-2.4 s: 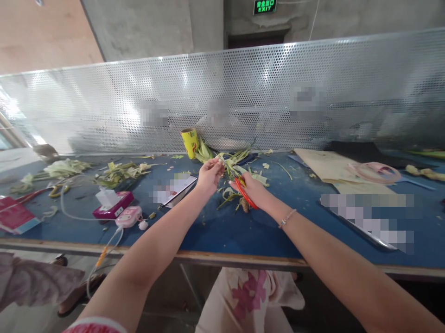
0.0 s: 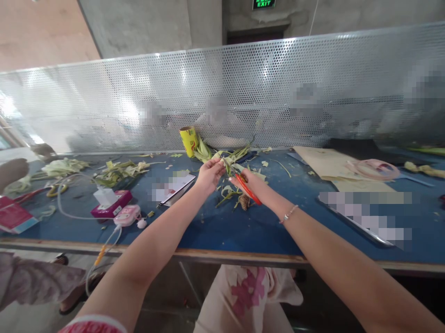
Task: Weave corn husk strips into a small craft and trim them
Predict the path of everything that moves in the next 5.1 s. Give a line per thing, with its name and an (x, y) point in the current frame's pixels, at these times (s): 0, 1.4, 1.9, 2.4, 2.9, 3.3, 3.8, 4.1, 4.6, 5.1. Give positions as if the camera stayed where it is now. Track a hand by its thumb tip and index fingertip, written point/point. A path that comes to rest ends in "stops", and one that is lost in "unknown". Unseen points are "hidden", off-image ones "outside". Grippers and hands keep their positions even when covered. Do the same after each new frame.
red and yellow handled scissors: (245, 187) (248, 185) (248, 185) (248, 185) (263, 183) (280, 186) stops
small woven corn husk craft: (224, 163) (224, 164) (223, 164) (223, 163) (225, 165) (232, 166) (231, 166) (232, 167) (234, 171) (232, 173)
left hand: (225, 161)/(220, 161) (229, 163)/(220, 162) (229, 163)/(220, 162) (227, 163)/(219, 162) (227, 164)/(223, 163) (235, 167)/(231, 165) (235, 167)/(231, 167) (234, 168)/(230, 165) (234, 169)/(233, 169) (234, 170)/(231, 169)
right hand: (229, 180)/(241, 182) (235, 181)/(243, 182) (233, 179)/(240, 181) (231, 181)/(243, 181) (258, 179)/(267, 175) (238, 170)/(236, 166) (238, 171)/(228, 166) (238, 172)/(229, 169) (238, 175)/(235, 177) (235, 178)/(234, 177)

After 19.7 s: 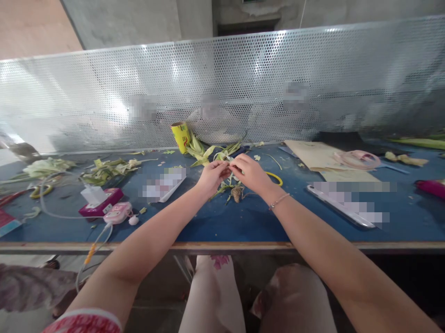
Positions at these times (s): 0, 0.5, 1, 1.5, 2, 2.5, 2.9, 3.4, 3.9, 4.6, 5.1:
right hand: (231, 168)/(229, 171) (232, 166)/(230, 171) (231, 166)/(229, 170) (230, 165)/(232, 166) stops

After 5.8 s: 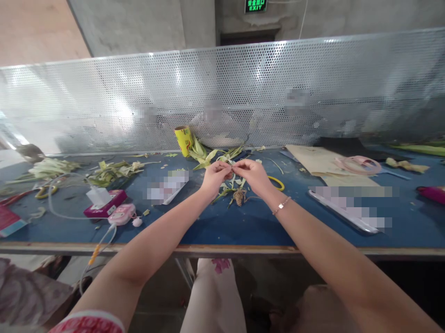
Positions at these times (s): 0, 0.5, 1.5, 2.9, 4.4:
left hand: (234, 166)/(229, 169) (235, 171)/(229, 170) (236, 167)/(229, 168) (236, 167)/(231, 169) (229, 175)/(227, 175)

